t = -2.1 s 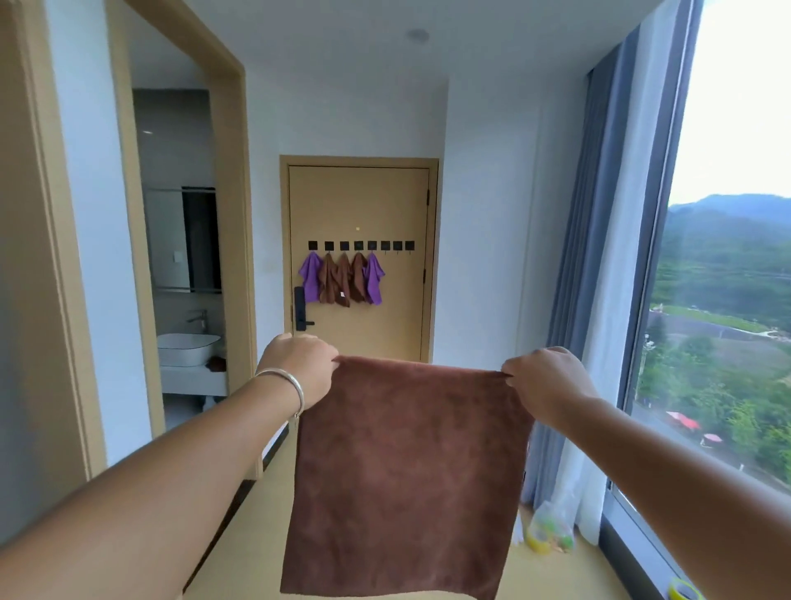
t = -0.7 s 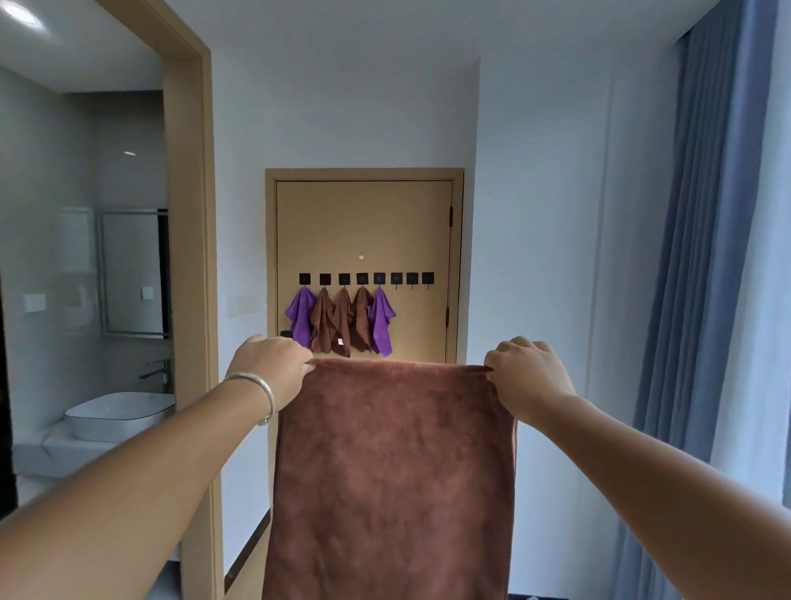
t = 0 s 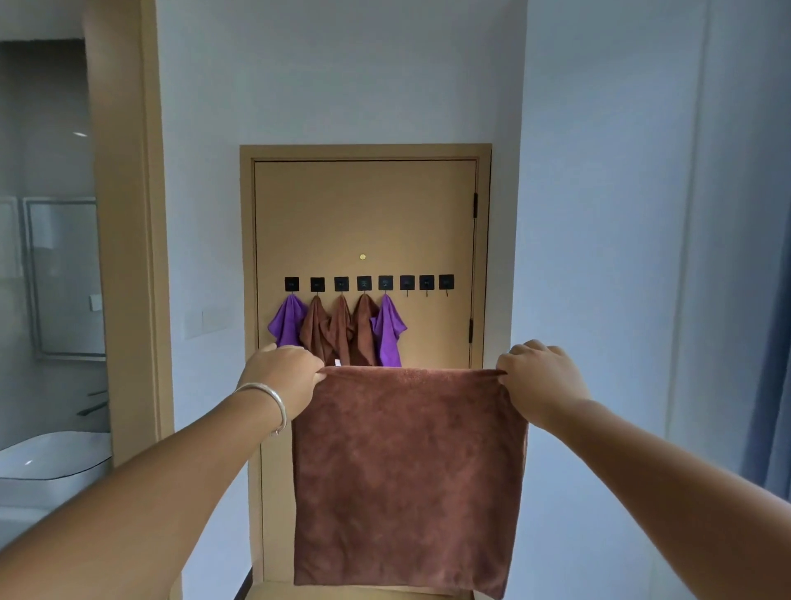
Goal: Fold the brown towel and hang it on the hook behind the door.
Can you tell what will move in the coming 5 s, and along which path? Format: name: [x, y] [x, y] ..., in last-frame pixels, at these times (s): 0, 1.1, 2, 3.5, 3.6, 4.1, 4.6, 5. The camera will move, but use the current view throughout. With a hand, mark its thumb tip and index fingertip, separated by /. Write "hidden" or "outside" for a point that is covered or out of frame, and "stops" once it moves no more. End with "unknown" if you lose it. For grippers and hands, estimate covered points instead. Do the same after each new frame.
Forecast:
brown towel: [407, 478] [395, 354] [400, 326] [410, 333] [411, 334] [411, 334] [411, 334] hidden
left hand: [325, 361]/[315, 378] [358, 301]/[357, 308] [376, 291]/[396, 285] [400, 304]/[397, 304] [401, 294]/[398, 295] [435, 295]/[436, 278] [462, 299]/[466, 278] [491, 307]/[500, 280]
right hand: [498, 368]/[500, 370] [438, 306]/[438, 309] [428, 291]/[414, 288] [415, 298]/[416, 301] [420, 294]/[421, 297] [450, 292]/[454, 281] [472, 303]/[480, 287] [501, 311]/[513, 287]

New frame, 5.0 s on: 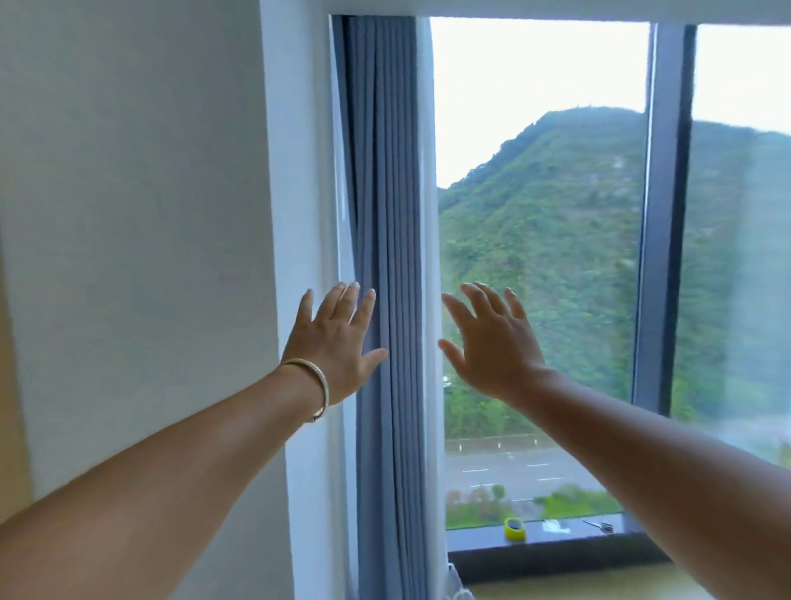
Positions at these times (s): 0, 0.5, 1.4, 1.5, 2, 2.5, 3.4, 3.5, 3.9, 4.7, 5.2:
left hand: [385, 340]/[369, 282] [742, 368]/[715, 301] outside outside outside outside outside outside outside outside outside
right hand: [440, 339]/[447, 291] outside outside outside outside outside outside outside outside outside outside

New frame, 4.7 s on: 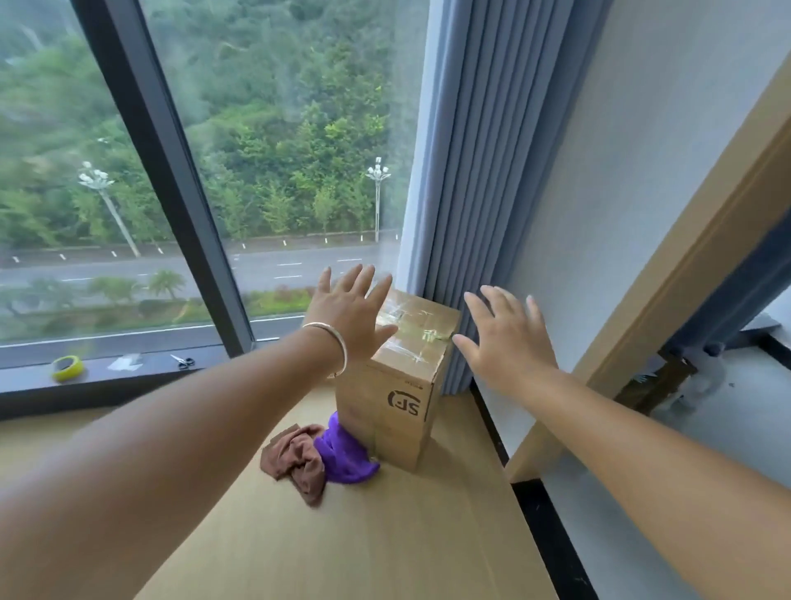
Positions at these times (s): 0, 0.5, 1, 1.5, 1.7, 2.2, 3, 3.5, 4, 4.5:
brown towel: [295, 460] [295, 460] [295, 460] [295, 460] [301, 461] [281, 466] outside outside outside outside
left hand: [398, 320]/[389, 267] [264, 385]/[249, 362] [276, 470]/[265, 461] [268, 457]/[263, 458] [272, 443]/[267, 444] [247, 457]/[249, 456] outside outside outside outside
right hand: [457, 330]/[471, 289] [314, 384]/[315, 356] [310, 459]/[308, 442] [292, 439]/[291, 433] [284, 434]/[284, 426] [271, 447]/[273, 444] [64, 445]/[66, 450] [151, 533]/[133, 555] [306, 545]/[307, 550] [250, 568]/[252, 563]

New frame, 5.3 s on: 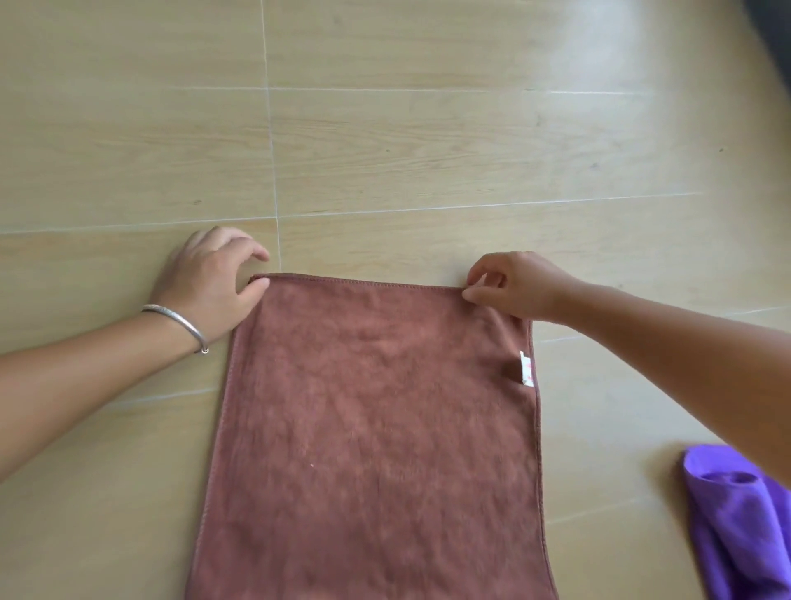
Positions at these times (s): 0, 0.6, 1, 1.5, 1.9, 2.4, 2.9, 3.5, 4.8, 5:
brown towel: [377, 445] [384, 450] [384, 449] [381, 360] [377, 356] [376, 350] [374, 352] hidden hidden hidden
left hand: [260, 283]/[260, 263] [378, 319]/[391, 299] [339, 307]/[346, 264] [281, 238]/[281, 186] [290, 546]/[296, 456] [240, 538]/[275, 477] [244, 537]/[274, 452] unknown
right hand: [464, 293]/[468, 287] [508, 341]/[534, 317] [512, 323]/[526, 296] [471, 251]/[467, 214] [488, 516]/[456, 450] [511, 492]/[481, 451] [403, 540]/[421, 447] unknown

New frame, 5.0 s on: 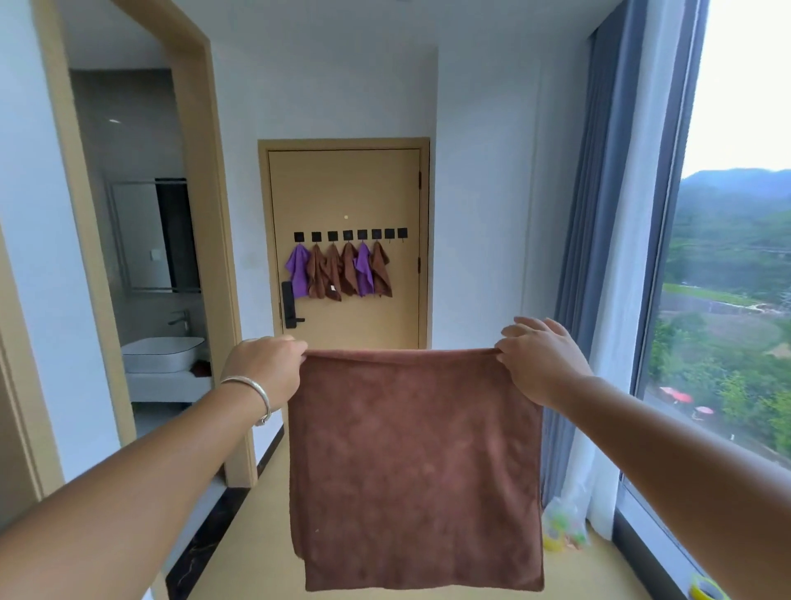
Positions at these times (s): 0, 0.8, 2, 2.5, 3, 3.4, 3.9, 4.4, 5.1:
brown towel: [418, 470] [421, 332] [383, 288] [385, 269] [381, 264] [385, 258] [385, 259] [387, 264] [390, 268]
left hand: [297, 348]/[295, 365] [350, 282]/[347, 291] [347, 260]/[347, 264] [354, 252]/[355, 255] [358, 244]/[365, 243] [370, 239]/[379, 237] [372, 241]/[377, 241] [382, 251]/[386, 249] [381, 263]/[384, 259]
right hand: [500, 351]/[496, 357] [467, 282]/[461, 282] [412, 259]/[411, 264] [411, 250]/[409, 253] [406, 244]/[401, 243] [402, 241]/[397, 240] [399, 240]/[398, 241] [395, 252]/[392, 249] [394, 263]/[393, 261]

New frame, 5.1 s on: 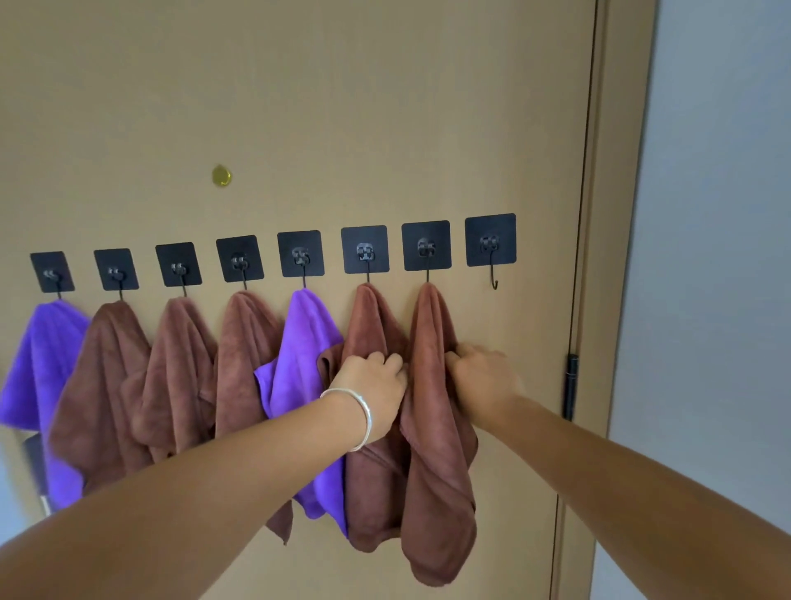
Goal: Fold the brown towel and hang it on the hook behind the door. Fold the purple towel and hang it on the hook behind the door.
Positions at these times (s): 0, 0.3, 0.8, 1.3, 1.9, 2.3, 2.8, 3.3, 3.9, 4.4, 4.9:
left hand: [392, 390]/[405, 360] [402, 336]/[404, 331] [505, 352]/[503, 317] unknown
right hand: [453, 376]/[448, 364] [493, 377]/[478, 358] [610, 373]/[610, 306] unknown

